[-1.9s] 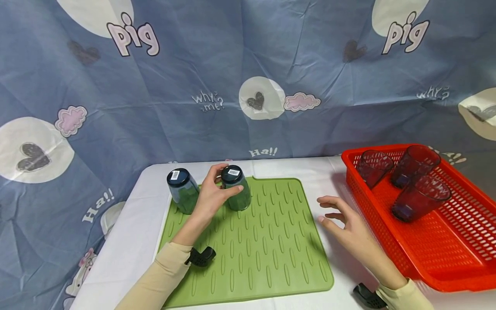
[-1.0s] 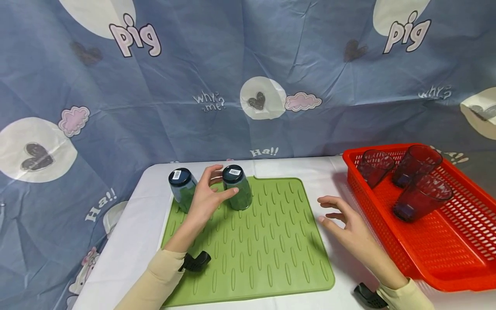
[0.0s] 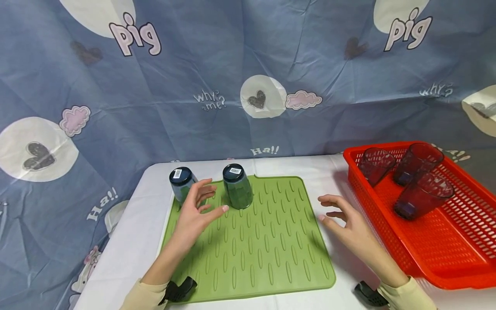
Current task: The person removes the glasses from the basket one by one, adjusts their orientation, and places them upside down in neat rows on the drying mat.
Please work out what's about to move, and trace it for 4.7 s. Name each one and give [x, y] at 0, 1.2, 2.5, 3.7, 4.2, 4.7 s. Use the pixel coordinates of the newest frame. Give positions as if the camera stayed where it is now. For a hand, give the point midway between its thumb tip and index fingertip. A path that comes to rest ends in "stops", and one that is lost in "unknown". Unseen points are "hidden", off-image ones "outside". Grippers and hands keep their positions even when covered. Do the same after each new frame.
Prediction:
left hand: [214, 193] [230, 223] [238, 234] [241, 236] [242, 237] [244, 238]
right hand: [313, 208] [316, 208] [308, 213] [311, 222] [325, 226] [351, 224]

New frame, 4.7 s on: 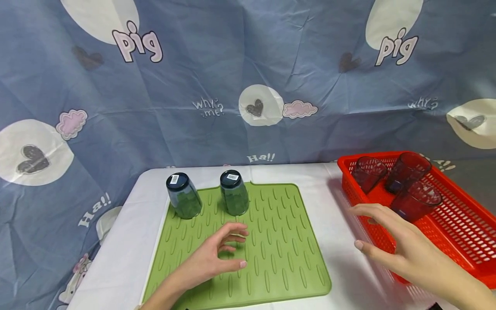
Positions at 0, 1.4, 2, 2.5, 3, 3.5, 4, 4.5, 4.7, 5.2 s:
right hand: [347, 229] [395, 180] [408, 176] [408, 178] [407, 182] [406, 189] stops

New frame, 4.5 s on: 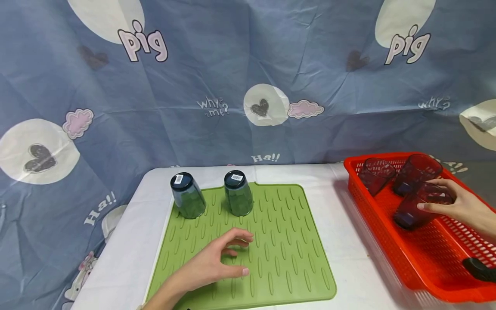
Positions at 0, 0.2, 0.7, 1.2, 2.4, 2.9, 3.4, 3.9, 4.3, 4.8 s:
dark blue translucent glass: [422, 206] [422, 206] [422, 205] [424, 200] [427, 183] [426, 176] [412, 176] [391, 181] [374, 183] [361, 189]
right hand: [418, 192] [418, 193] [417, 193] [418, 188] [433, 171] [439, 164] [432, 168] [416, 176] [398, 176] [386, 183]

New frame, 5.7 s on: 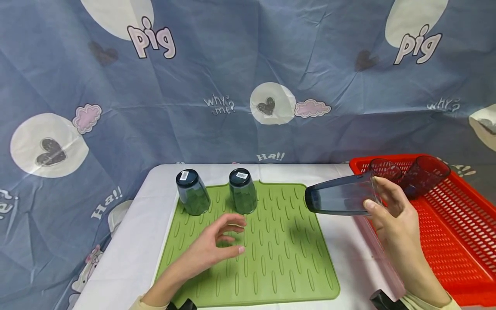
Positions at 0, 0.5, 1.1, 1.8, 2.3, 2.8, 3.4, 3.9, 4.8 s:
dark blue translucent glass: [342, 196] [330, 201] [316, 211] [300, 222] [287, 232] [283, 236] [281, 237] [280, 236] [279, 232]
left hand: [240, 233] [241, 231] [246, 233] [250, 232] [256, 236] [259, 240] [259, 239] [258, 239] [252, 236]
right hand: [366, 190] [353, 195] [339, 205] [323, 215] [309, 225] [303, 230] [300, 230] [301, 229] [312, 217]

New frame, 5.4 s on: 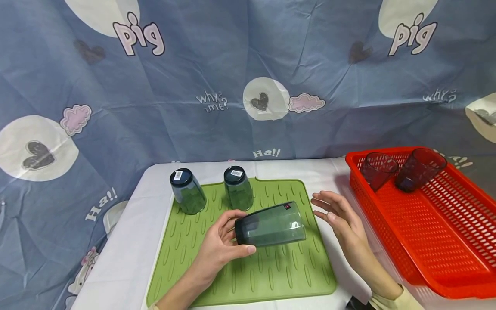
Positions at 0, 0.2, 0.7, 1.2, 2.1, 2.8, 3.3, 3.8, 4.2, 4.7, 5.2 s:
dark blue translucent glass: [270, 226] [268, 223] [264, 220] [259, 214] [258, 212] [262, 203] [267, 205] [270, 204] [273, 200] [277, 194] [279, 194]
left hand: [244, 231] [243, 230] [239, 226] [234, 221] [233, 215] [240, 206] [247, 206] [252, 201] [257, 196] [260, 190] [266, 189]
right hand: [319, 203] [319, 202] [321, 202] [325, 200] [327, 199] [328, 198] [326, 200] [324, 201] unknown

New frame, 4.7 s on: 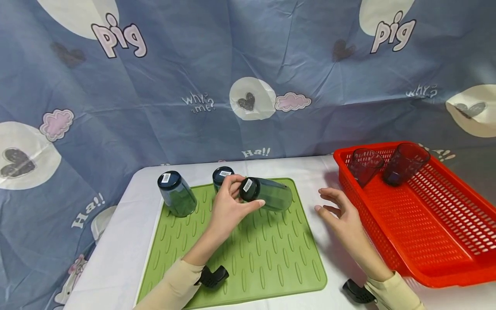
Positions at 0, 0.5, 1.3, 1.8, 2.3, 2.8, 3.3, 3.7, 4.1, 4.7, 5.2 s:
dark blue translucent glass: [266, 194] [268, 193] [271, 190] [274, 186] [275, 184] [278, 183] stops
left hand: [249, 190] [255, 189] [263, 180] [267, 175] [271, 172] [274, 172] [278, 172] [277, 171] [278, 172] [273, 173] [270, 180]

